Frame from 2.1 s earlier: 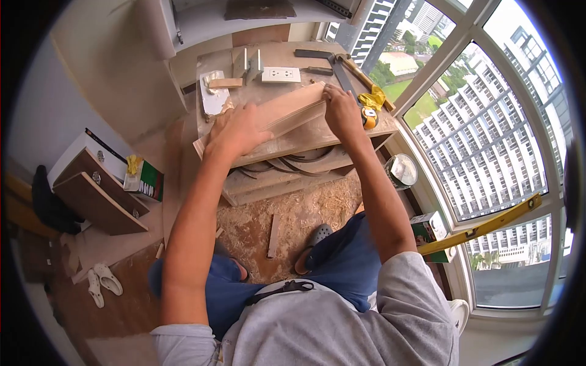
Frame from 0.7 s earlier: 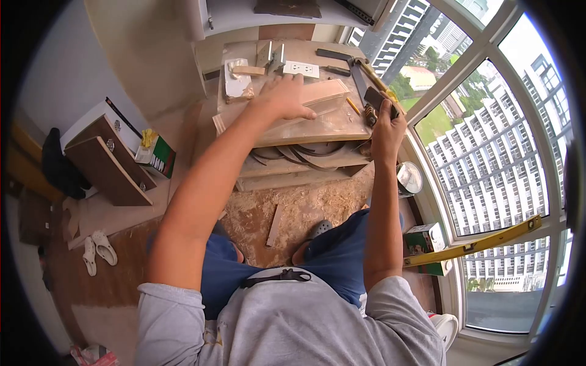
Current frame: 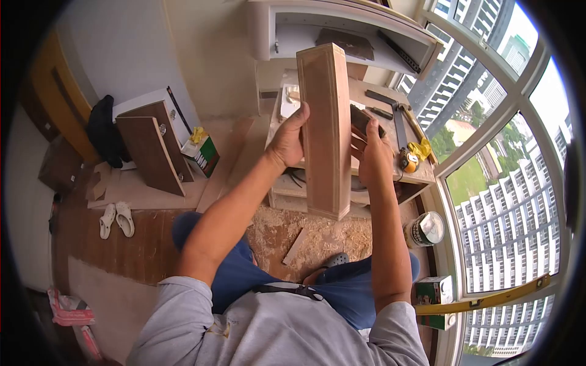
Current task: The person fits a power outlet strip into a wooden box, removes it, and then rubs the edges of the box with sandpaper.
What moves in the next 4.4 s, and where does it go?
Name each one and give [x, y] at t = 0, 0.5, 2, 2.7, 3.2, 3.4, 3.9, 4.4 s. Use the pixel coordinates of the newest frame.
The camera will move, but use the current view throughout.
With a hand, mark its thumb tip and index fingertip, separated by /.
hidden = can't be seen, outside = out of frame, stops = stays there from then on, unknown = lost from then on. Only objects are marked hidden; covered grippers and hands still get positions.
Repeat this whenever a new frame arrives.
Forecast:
long wooden box: [325, 130] [315, 125] [316, 135] [317, 137] [312, 136] [313, 136] [322, 135] [323, 137]
dark sandpaper piece: [364, 122] [338, 104] [301, 134] [276, 138] [333, 127] [265, 142] [295, 133] [377, 122]
left hand: [306, 100]/[325, 101] [277, 128]/[258, 89] [293, 154]/[279, 140] [292, 157]/[277, 142] [291, 153]/[279, 138] [291, 156]/[279, 140] [295, 157]/[282, 141] [297, 155]/[284, 140]
right hand: [377, 119]/[364, 117] [325, 101]/[323, 104] [301, 149]/[295, 132] [281, 155]/[273, 139] [321, 136]/[317, 127] [279, 155]/[268, 142] [310, 145]/[303, 134] [374, 124]/[372, 124]

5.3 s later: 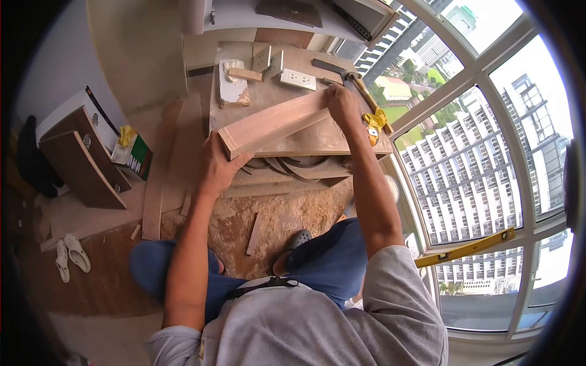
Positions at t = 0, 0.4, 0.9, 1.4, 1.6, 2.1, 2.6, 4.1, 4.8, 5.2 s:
long wooden box: [277, 122] [281, 122] [280, 121] [276, 123] [277, 122] [278, 121] [280, 122] [285, 117] [286, 121] [294, 120]
dark sandpaper piece: [329, 94] [305, 107] [335, 98] [276, 115] [329, 96] [331, 97] [299, 114] [252, 121] [380, 90] [399, 124]
left hand: [251, 149]/[232, 131] [251, 148]/[232, 131] [252, 149]/[234, 131] [250, 149]/[231, 131] [251, 149]/[231, 130] [251, 149]/[233, 131] [252, 148]/[234, 130] [250, 150]/[229, 131] [254, 145]/[232, 122] [327, 100]/[304, 86]
right hand: [325, 94]/[323, 92] [312, 100]/[309, 98] [330, 99]/[326, 100] [286, 112]/[280, 106] [321, 95]/[316, 91] [329, 93]/[326, 91] [305, 118]/[299, 111] [271, 127]/[257, 116] [381, 93]/[379, 84] [403, 125]/[401, 115]

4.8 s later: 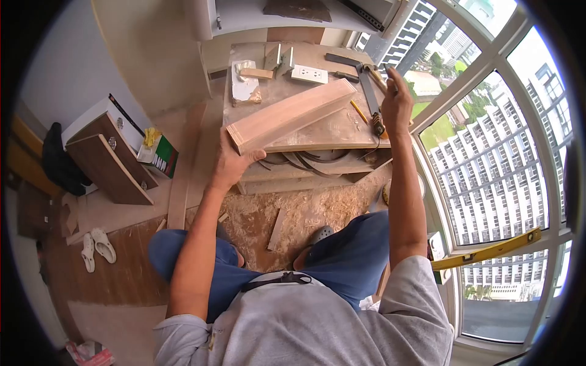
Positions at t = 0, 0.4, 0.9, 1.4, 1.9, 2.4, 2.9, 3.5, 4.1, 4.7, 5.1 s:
long wooden box: [291, 114] [304, 114] [290, 106] [284, 122] [288, 124] stops
dark sandpaper piece: [388, 77] [410, 112] [411, 118] [329, 109] [301, 112] [348, 101] [313, 109] [320, 108] [325, 102] [330, 95] [319, 111]
left hand: [260, 139]/[240, 119] [335, 92]/[313, 80] [264, 70]/[259, 68] [271, 121]/[244, 126] [279, 141]/[268, 94] [280, 144]/[276, 105] stops
right hand: [389, 81]/[387, 71] [414, 112]/[412, 102] [418, 117]/[412, 106] [332, 118]/[328, 101] [310, 125]/[306, 112] [358, 107]/[356, 98] [326, 109]/[318, 101] [322, 102]/[322, 96] [327, 101]/[328, 96] [332, 100]/[332, 100] [325, 107]/[326, 99]

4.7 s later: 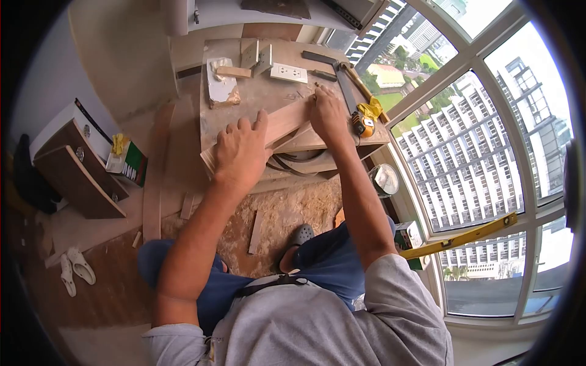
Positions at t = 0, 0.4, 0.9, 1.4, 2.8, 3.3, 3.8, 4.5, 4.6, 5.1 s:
long wooden box: [277, 127] [275, 127] [277, 129] [279, 127] [275, 125] [276, 128] [276, 127] [263, 125] [266, 129] [263, 133]
dark sandpaper piece: [315, 96] [304, 112] [321, 96] [314, 111] [318, 94] [292, 119] [303, 112] [360, 112] [353, 115] [248, 144]
left hand: [268, 148]/[260, 109] [267, 148]/[260, 110] [268, 149]/[261, 110] [267, 147]/[261, 109] [268, 149]/[260, 110] [269, 147]/[261, 108] [268, 147]/[259, 108] [235, 150]/[230, 130] [237, 156]/[233, 132] [234, 171]/[201, 137]
right hand: [317, 101]/[316, 100] [311, 108]/[311, 100] [319, 98]/[319, 99] [318, 112]/[317, 108] [317, 97]/[315, 96] [298, 120]/[297, 109] [317, 115]/[307, 106] [360, 111]/[360, 101] [350, 113]/[350, 100] [265, 153]/[256, 139]

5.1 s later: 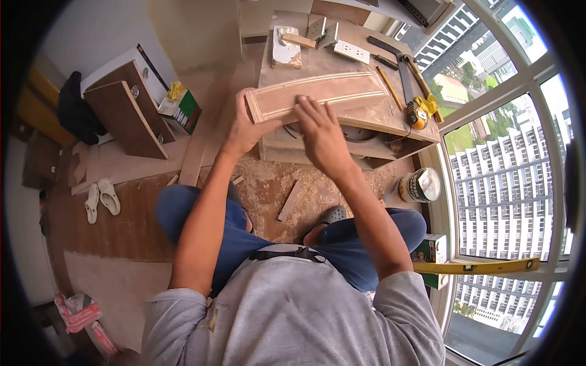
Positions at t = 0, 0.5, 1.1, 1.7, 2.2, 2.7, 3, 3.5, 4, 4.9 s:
long wooden box: [318, 95] [312, 94] [307, 97] [306, 95] [312, 93] [310, 91] [311, 91] [307, 90] [310, 90] [319, 88]
dark sandpaper piece: [301, 102] [274, 103] [362, 79] [321, 78] [266, 92] [257, 94] [251, 85] [251, 103] [256, 90] [277, 99]
left hand: [283, 123]/[257, 87] [279, 119]/[255, 88] [279, 123]/[256, 87] [278, 120]/[253, 87] [279, 122]/[255, 87] [277, 120]/[250, 84] [277, 117]/[252, 82] [270, 107]/[258, 88] [266, 103]/[259, 90] [279, 113]/[260, 85]
right hand: [316, 114]/[310, 99] [292, 120]/[280, 103] [360, 83]/[350, 71] [325, 89]/[315, 77] [285, 99]/[274, 85] [265, 109]/[256, 91] [262, 101]/[249, 84] [265, 119]/[251, 101] [264, 112]/[256, 97] [292, 108]/[283, 95]

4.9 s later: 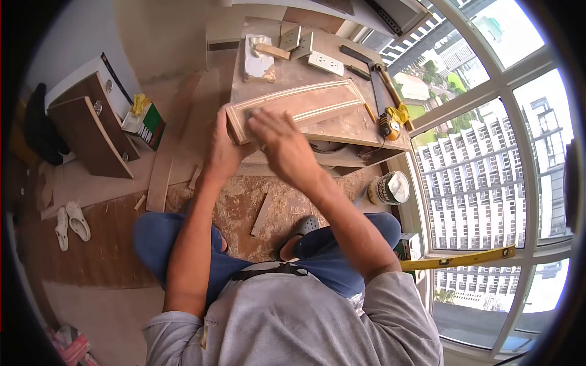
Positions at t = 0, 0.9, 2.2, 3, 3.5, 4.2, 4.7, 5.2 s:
dark sandpaper piece: [254, 121] [338, 126] [318, 165] [362, 124] [324, 89] [357, 75] [346, 104] [358, 92]
left hand: [255, 135]/[235, 104] [331, 105]/[326, 111] [297, 151]/[304, 138] [348, 106]/[353, 97] [308, 121]/[297, 78] [302, 120]/[294, 83] [303, 122]/[294, 81] [349, 90]/[339, 84]
right hand: [270, 130]/[260, 115] [353, 128]/[350, 109] [355, 163]/[323, 152] [357, 134]/[367, 111] [328, 96]/[332, 84] [355, 81]/[356, 71] [341, 108]/[346, 90] [369, 97]/[363, 89]

